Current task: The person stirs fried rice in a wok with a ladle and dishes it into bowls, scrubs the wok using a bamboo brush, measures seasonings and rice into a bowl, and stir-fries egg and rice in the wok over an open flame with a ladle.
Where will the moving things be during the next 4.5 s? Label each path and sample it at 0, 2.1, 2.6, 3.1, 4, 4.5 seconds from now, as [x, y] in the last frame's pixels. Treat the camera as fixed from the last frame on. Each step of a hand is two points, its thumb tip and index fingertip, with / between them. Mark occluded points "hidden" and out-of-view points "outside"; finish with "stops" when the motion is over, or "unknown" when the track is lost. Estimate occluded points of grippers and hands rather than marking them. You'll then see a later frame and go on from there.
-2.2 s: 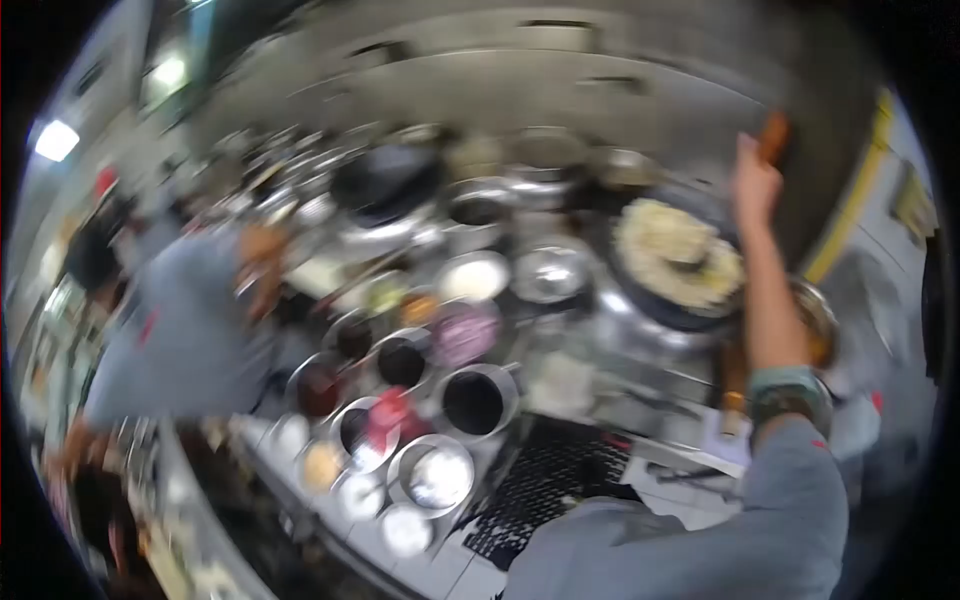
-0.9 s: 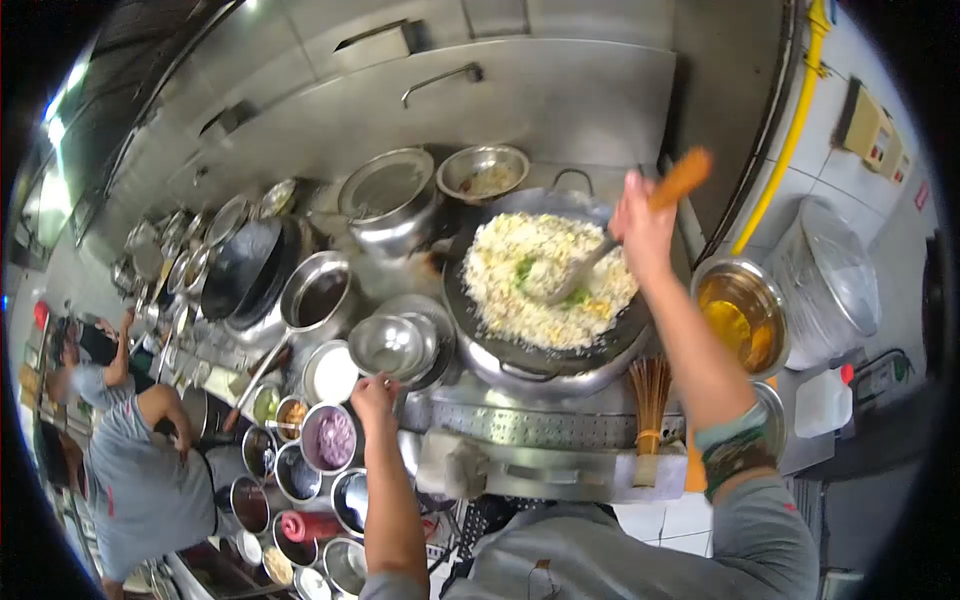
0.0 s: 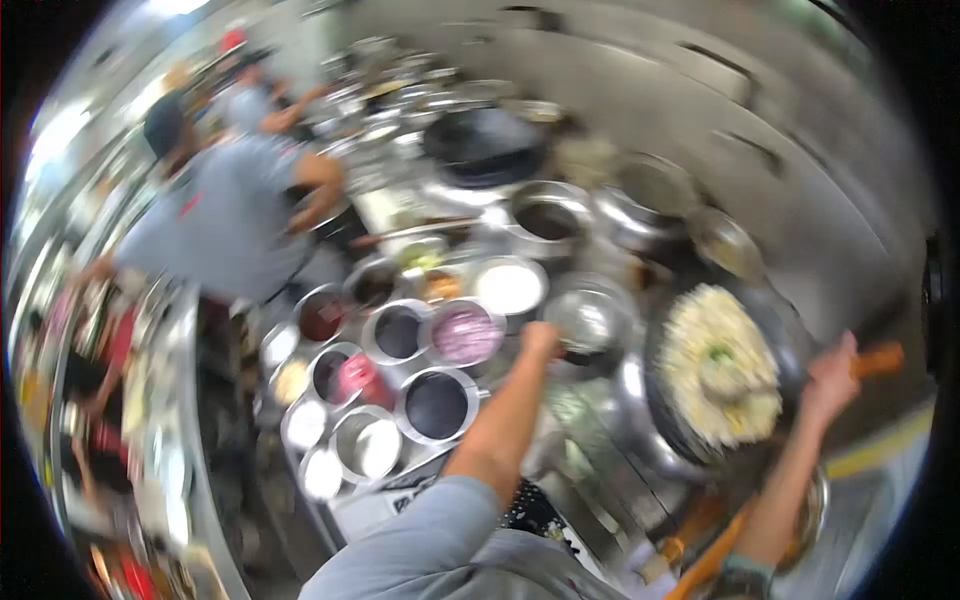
long metal ladle with wooden handle: [795, 381] hidden hidden hidden [811, 391] [847, 380]
small steel bowl: [582, 319] hidden [150, 460] hidden hidden hidden

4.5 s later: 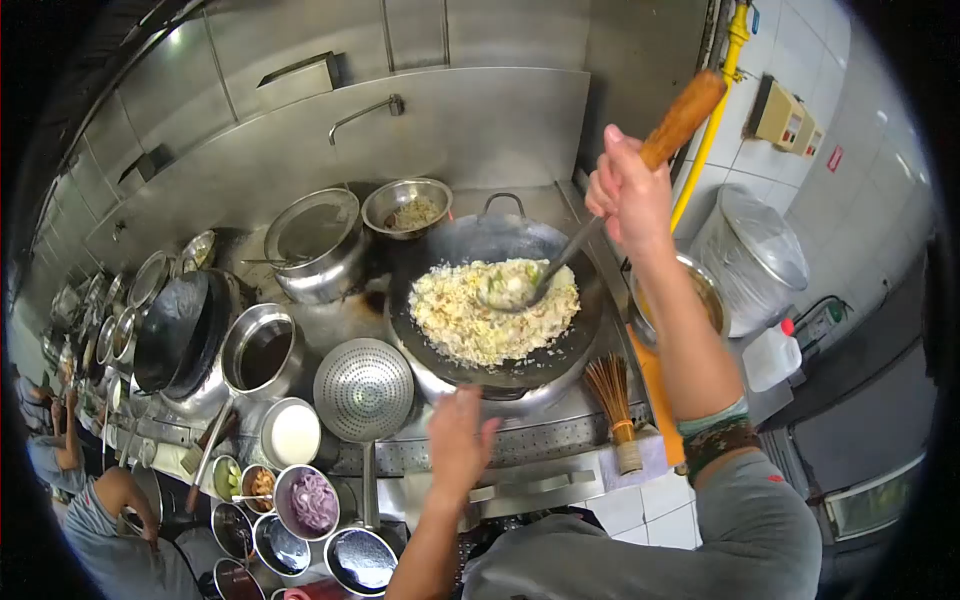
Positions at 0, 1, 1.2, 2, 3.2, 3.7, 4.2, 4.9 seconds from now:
long metal ladle with wooden handle: [595, 219] [547, 219] [536, 226] [544, 236] [552, 230] [592, 264] [605, 235] [615, 247]
large black wok with loop handles: [497, 301] [497, 301] [497, 301] [497, 301] [497, 301] [504, 312] [497, 300] [505, 327]
perforated steel skimmer: [365, 394] [311, 339] [302, 240] [325, 221] [362, 391] stops
left hand: [486, 423]/[471, 398] [341, 438]/[328, 419] [300, 302]/[309, 301] [288, 274]/[292, 238] [512, 415]/[496, 394] [531, 450]/[522, 447] [518, 398]/[508, 393] [533, 417]/[522, 416]
right hand: [589, 144]/[603, 180] [534, 168]/[550, 194] [534, 173]/[548, 201] [539, 189]/[553, 218] [523, 148]/[538, 177] [593, 184]/[599, 214] [604, 154]/[615, 190] [614, 155]/[629, 180]

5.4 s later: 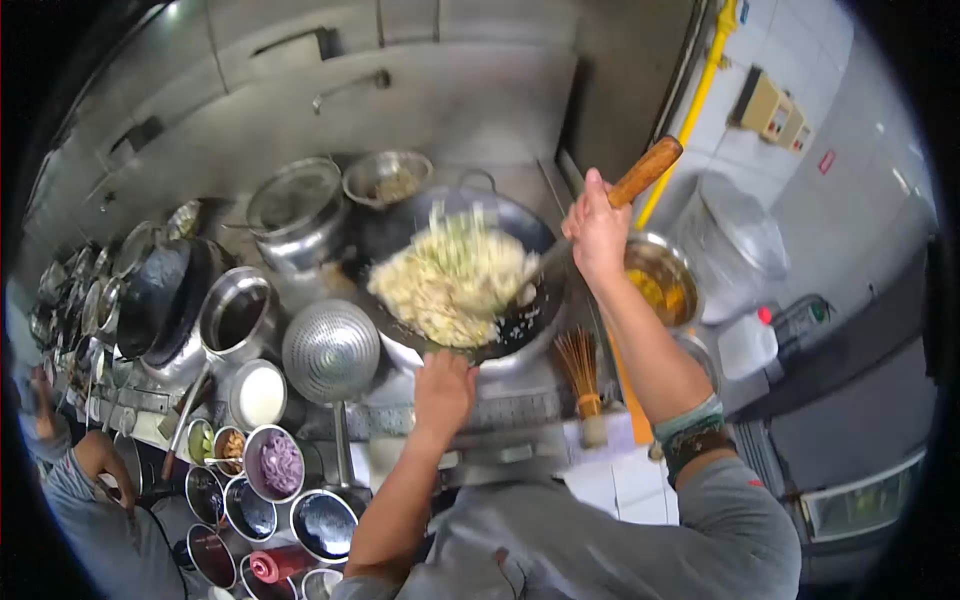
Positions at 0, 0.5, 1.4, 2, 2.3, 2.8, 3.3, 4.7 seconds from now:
long metal ladle with wooden handle: [567, 243] [538, 177] [555, 232] [513, 189] [542, 206] [552, 223] [542, 153] [533, 156]
large black wok with loop handles: [462, 274] [466, 264] [464, 279] [466, 266] [474, 293] [465, 271] stops
left hand: [474, 376]/[463, 373] [471, 376]/[462, 359] [486, 377]/[478, 375] [484, 361]/[476, 358] [501, 383]/[493, 380] [486, 372]/[476, 372] [483, 362]/[475, 361] [458, 451]/[445, 425]
right hand: [599, 170]/[597, 205] [537, 109]/[545, 135] [569, 142]/[572, 177] [520, 113]/[528, 137] [532, 105]/[539, 124] [565, 136]/[572, 167] [532, 92]/[548, 119] [518, 103]/[529, 130]

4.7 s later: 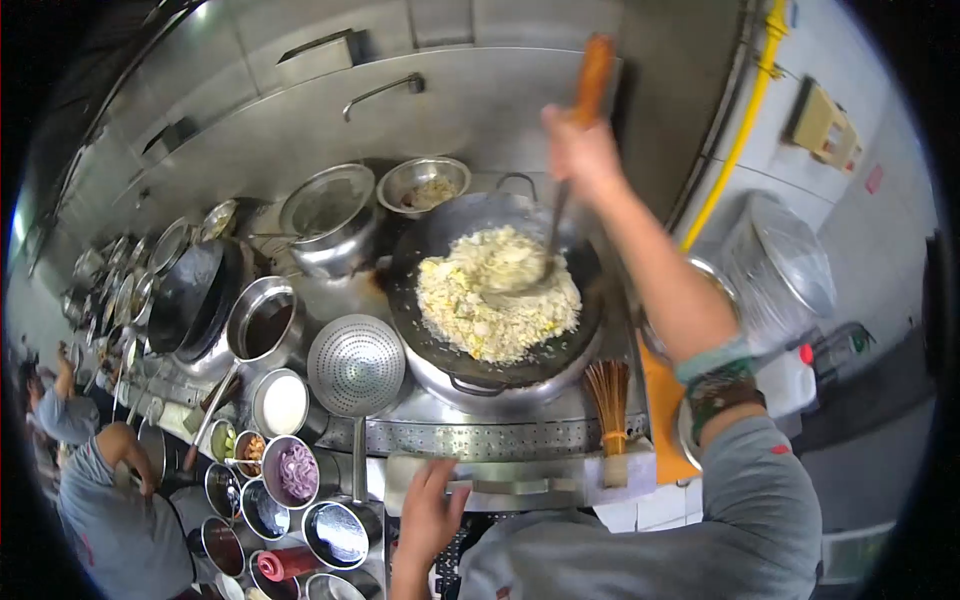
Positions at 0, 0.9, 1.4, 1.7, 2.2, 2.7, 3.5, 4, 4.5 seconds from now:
long metal ladle with wooden handle: [566, 183] [584, 416] [584, 416] [584, 416] [574, 304] [568, 229] [612, 246] [573, 241] [579, 288]
large black wok with loop handles: [497, 288] [497, 288] [497, 288] [497, 288] [497, 288] [495, 297] [498, 292] [496, 296] [492, 345]
left hand: [467, 488]/[457, 462] outside outside outside [475, 494]/[468, 478] [504, 409]/[492, 405] [505, 396]/[495, 392] [507, 410]/[495, 397] [500, 470]/[491, 470]
right hand: [551, 118]/[564, 150] [551, 556]/[563, 547] [545, 575]/[550, 574] [595, 486]/[600, 456] [563, 273]/[564, 296] [561, 132]/[577, 165] [631, 146]/[644, 192] [579, 155]/[597, 181] [596, 188]/[609, 226]

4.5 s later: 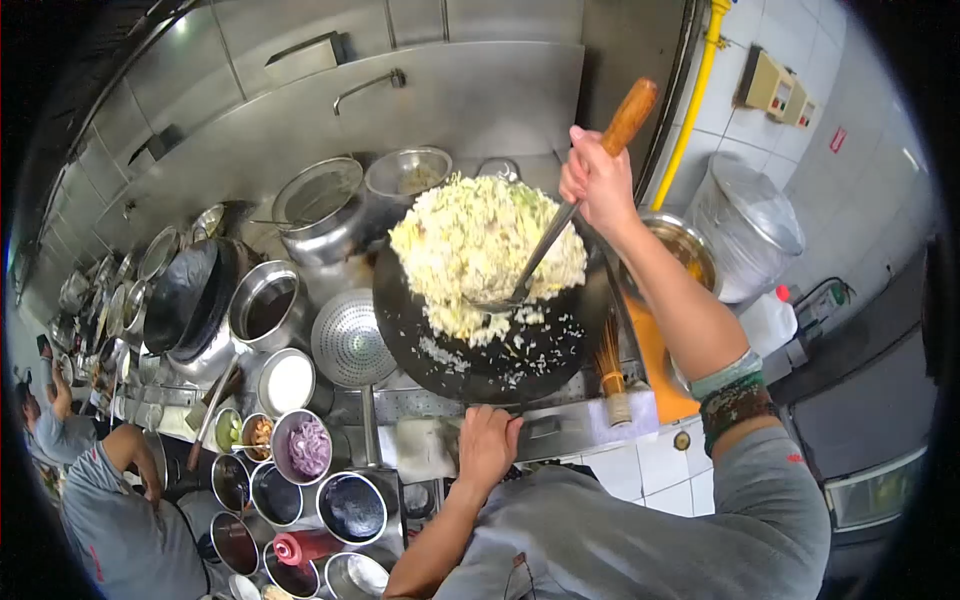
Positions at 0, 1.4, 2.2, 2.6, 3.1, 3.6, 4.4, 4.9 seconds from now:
long metal ladle with wooden handle: [569, 210] [567, 213] [499, 127] [466, 141] [533, 162] [590, 163] [606, 242] [565, 188]
large black wok with loop handles: [489, 297] [493, 287] [485, 256] stops
red squeeze bottle: [306, 547] [306, 547] [306, 547] [306, 548] [262, 554] [404, 389] [392, 281] [353, 362]
left hand: [513, 408]/[504, 409] [517, 398]/[507, 397] [293, 539]/[264, 548] [305, 534]/[278, 551] [263, 551]/[227, 557] [444, 379]/[401, 327] [436, 258]/[419, 251] [371, 321]/[340, 304]
right hand: [573, 129]/[587, 160] [567, 141]/[578, 173] [465, 85]/[491, 108] [424, 97]/[443, 116] [518, 104]/[533, 125] [578, 105]/[595, 127] [615, 211]/[623, 242] [583, 117]/[594, 142]

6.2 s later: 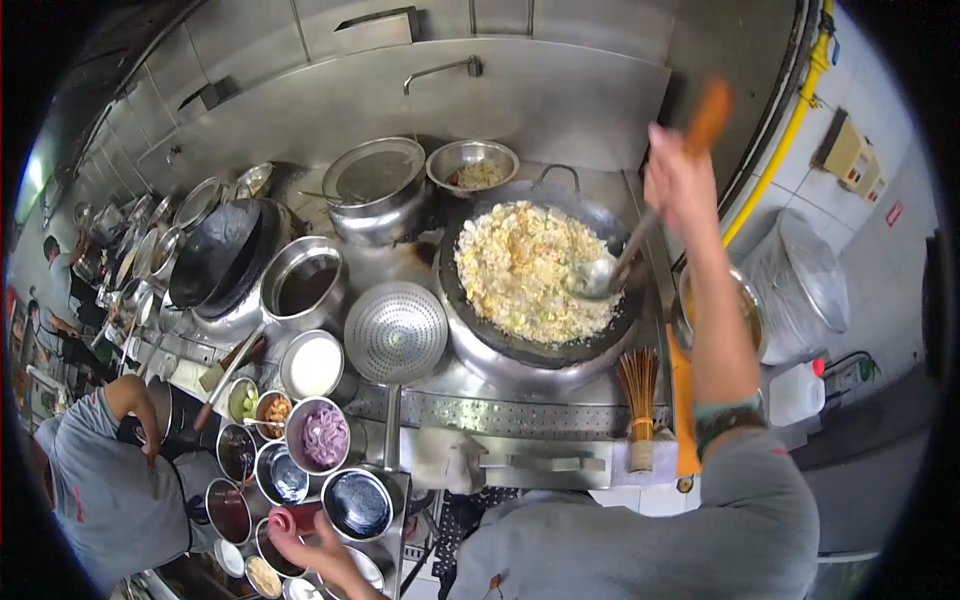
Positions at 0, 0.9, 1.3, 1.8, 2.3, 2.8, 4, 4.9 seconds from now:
long metal ladle with wooden handle: [653, 213] [657, 241] [618, 221] [635, 217] [667, 251] [652, 192] [613, 249] [657, 252]
large black wok with loop handles: [540, 273] [546, 287] [549, 279] [556, 308] [546, 281] [560, 270] [551, 271] [556, 311]
left hand: [324, 516]/[284, 519] [562, 390]/[553, 383] [557, 377]/[550, 361] [581, 406]/[568, 404] [557, 376]/[546, 373] [551, 382]/[544, 362] [556, 377]/[553, 356] [554, 429]/[543, 427]
right hand: [638, 137]/[650, 164] [677, 146]/[688, 183] [630, 148]/[639, 177] [628, 106]/[649, 131] [691, 155]/[696, 189] [653, 123]/[655, 142] [634, 173]/[637, 199] [679, 179]/[679, 210]

